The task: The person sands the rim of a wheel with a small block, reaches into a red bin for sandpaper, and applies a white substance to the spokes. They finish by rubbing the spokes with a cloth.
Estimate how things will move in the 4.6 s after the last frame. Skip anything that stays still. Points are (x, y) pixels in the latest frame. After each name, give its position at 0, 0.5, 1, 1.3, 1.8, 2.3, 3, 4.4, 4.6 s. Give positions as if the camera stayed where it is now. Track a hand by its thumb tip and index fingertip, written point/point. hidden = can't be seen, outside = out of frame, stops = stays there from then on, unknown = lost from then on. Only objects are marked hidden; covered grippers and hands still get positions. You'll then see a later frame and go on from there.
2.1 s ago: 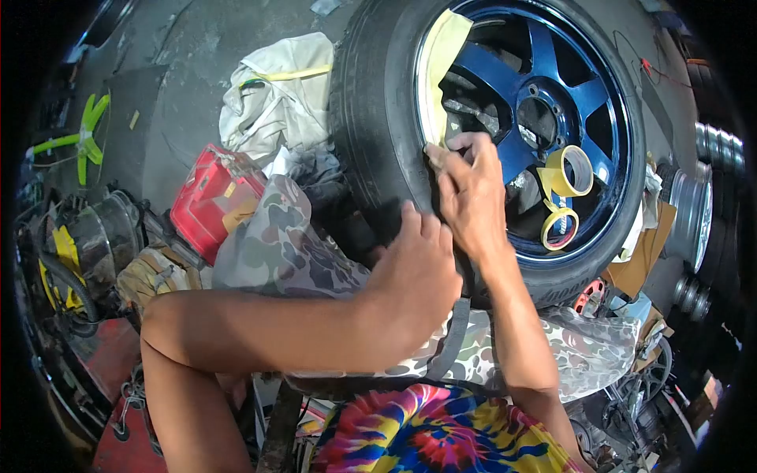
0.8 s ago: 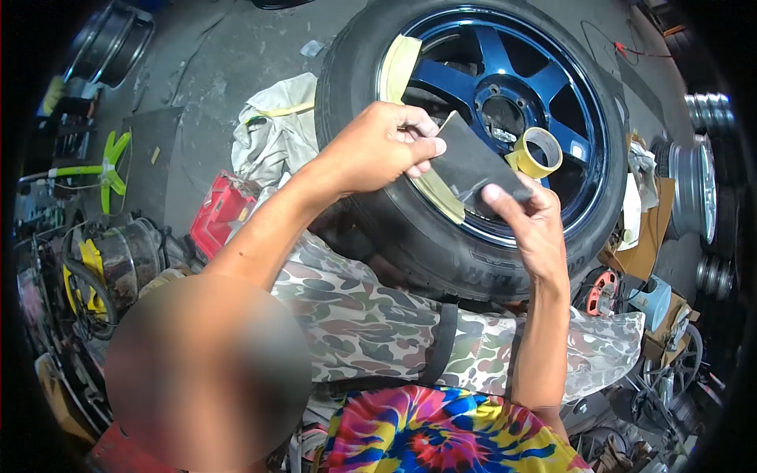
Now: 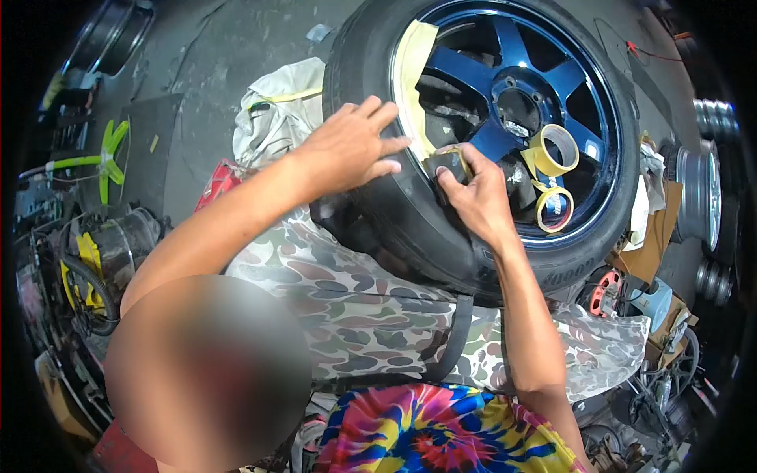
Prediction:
blue six-spoke wheel with tire: (494, 122) (494, 122) (494, 122) (494, 122) (502, 129) (508, 133) stops
sanding block wrapped in dark sandpaper: (447, 164) (436, 160) (435, 153) (431, 149) (422, 135) (410, 76) (416, 64) (407, 108) (403, 112)
left hand: (394, 163)/(407, 136) (387, 155)/(408, 133) (354, 76)/(359, 49) (299, 78)/(298, 79) (324, 142)/(334, 164) (337, 155)/(338, 165) (331, 140)/(340, 158) stops
right hand: (439, 170)/(444, 160) (422, 157)/(430, 154) (420, 150)/(432, 149) (413, 145)/(427, 147) (404, 128)/(414, 132) (394, 69)/(404, 74) (398, 55)/(411, 62) (392, 105)/(401, 99) (388, 107)/(395, 96)

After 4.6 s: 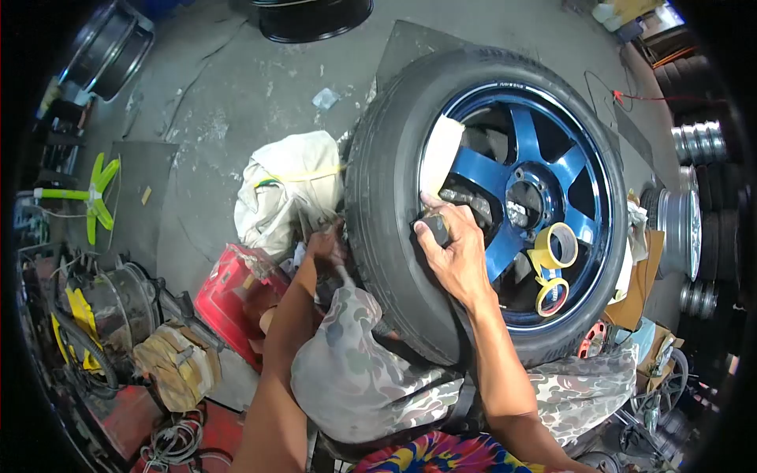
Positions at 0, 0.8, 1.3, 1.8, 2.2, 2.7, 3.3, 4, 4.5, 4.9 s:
sanding block wrapped in dark sandpaper: (434, 228) (433, 202) (460, 230) (435, 231) (430, 223) (427, 214) (428, 198) (430, 181) (425, 183) (425, 199)
right hand: (420, 224)/(426, 208) (432, 225)/(430, 200) (448, 227)/(457, 219) (430, 247)/(426, 210) (429, 241)/(429, 206) (425, 232)/(424, 198) (431, 212)/(421, 179) (435, 197)/(421, 166) (426, 196)/(421, 169) (418, 209)/(420, 187)

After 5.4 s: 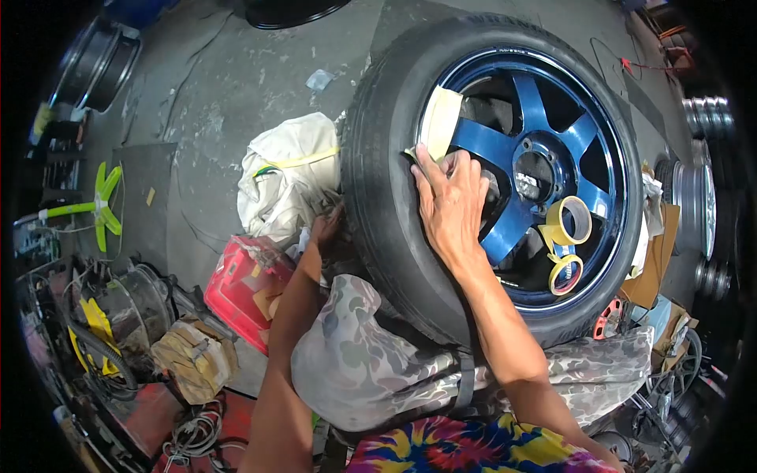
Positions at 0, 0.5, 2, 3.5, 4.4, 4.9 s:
blue six-spoke wheel with tire: (512, 177) (512, 176) (514, 178) (546, 200) (537, 172) (585, 151)
sanding block wrapped in dark sandpaper: (420, 157) (426, 162) (424, 120) (606, 251) (584, 247) (671, 212)
left hand: (341, 197)/(349, 209) (341, 199)/(351, 219) (345, 201)/(352, 219) (374, 175)/(362, 194) (281, 151)/(308, 167) (424, 115)/(399, 103)
right hand: (417, 174)/(423, 148) (418, 172)/(421, 151) (424, 133)/(419, 105) (600, 254)/(600, 251) (576, 237)/(552, 245) (666, 190)/(649, 199)

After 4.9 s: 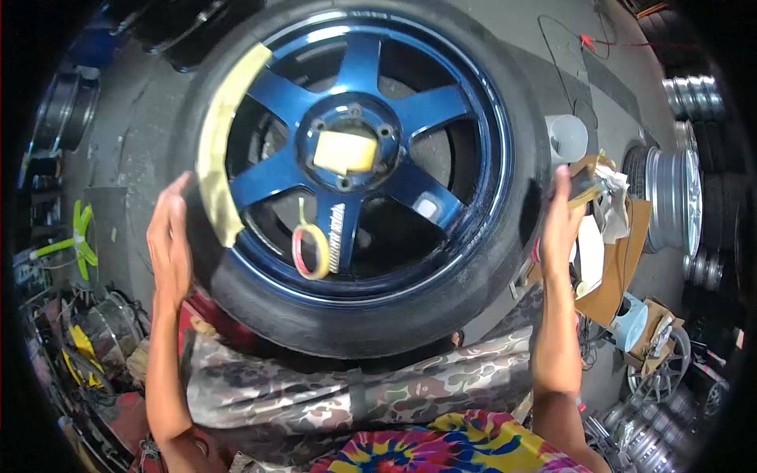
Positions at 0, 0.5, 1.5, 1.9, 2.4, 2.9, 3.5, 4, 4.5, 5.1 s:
blue six-spoke wheel with tire: (355, 154) (361, 143) (346, 169) (360, 174) (361, 172) (348, 169) (325, 170) (245, 275) (333, 171) (347, 143)
sanding block wrapped in dark sandpaper: (582, 189) (552, 188) (521, 173) (515, 169) (517, 173) (526, 176) (532, 170) (218, 324) (199, 367) hidden
left hand: (175, 193)/(186, 175) (289, 239)/(286, 228) (448, 273)/(423, 219) (450, 259)/(426, 211) (453, 252)/(418, 207) (435, 229)/(395, 189) (452, 257)/(418, 221) (219, 328)/(221, 316) (202, 365)/(201, 369) (239, 363)/(235, 361)
right hand: (563, 162)/(549, 178) (533, 167)/(527, 181) (508, 164)/(517, 158) (504, 165)/(513, 161) (501, 164)/(510, 173) (510, 164)/(516, 171) (507, 160)/(522, 157) (288, 306)/(264, 277) (416, 200)/(440, 181) (425, 174)/(445, 158)

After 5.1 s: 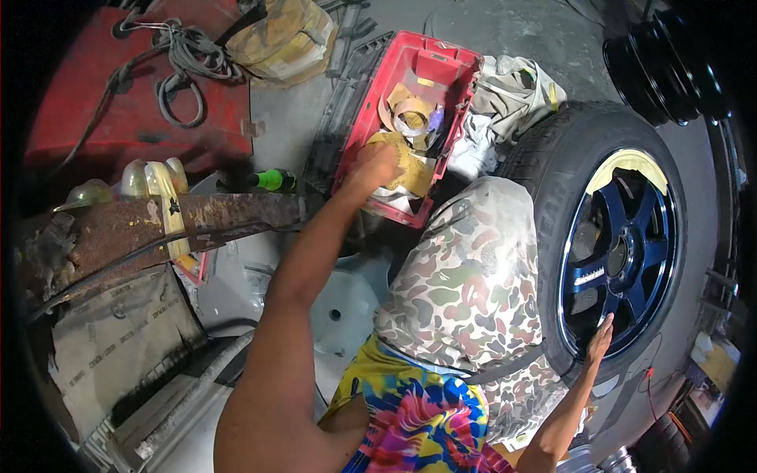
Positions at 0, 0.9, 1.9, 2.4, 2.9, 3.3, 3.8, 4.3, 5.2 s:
blue six-spoke wheel with tire: (609, 248) (596, 240) (597, 242) (599, 244) (601, 241) (598, 244) (616, 253) stops
small tan-backed sandpaper piece: (401, 96) hidden (408, 94) (398, 92) (427, 92) (414, 91) (648, 238) (595, 347) (598, 330)
tan tape roll: (412, 118) (423, 98) (396, 168) (396, 168) (396, 168) (396, 168) hidden hidden hidden
left hand: (395, 169)/(389, 160) (414, 75)/(413, 66) (403, 88)/(402, 81) (422, 116)/(411, 101) (420, 89)/(417, 88) (409, 93)/(407, 89) (650, 227)/(648, 219) (600, 342)/(606, 330) (582, 315)/(599, 310)
right hand: (609, 312)/(605, 315) (613, 303)/(611, 308) (611, 306)/(606, 313) (612, 306)/(607, 314) (611, 306)/(610, 315) (609, 307)/(608, 317) (613, 320)/(624, 322) (602, 365)/(596, 366) (602, 341)/(608, 337)

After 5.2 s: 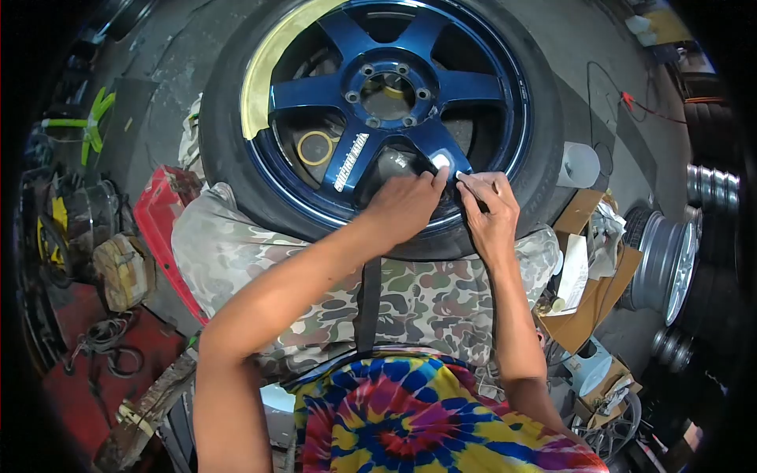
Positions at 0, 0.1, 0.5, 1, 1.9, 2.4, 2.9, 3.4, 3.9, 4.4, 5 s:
left hand: (418, 193)/(435, 162) (416, 179)/(424, 170) (312, 77)/(300, 75) (344, 67)/(325, 81) stops
right hand: (467, 185)/(467, 175) (461, 185)/(459, 169) (453, 187)/(446, 164) (455, 195)/(447, 169) stops

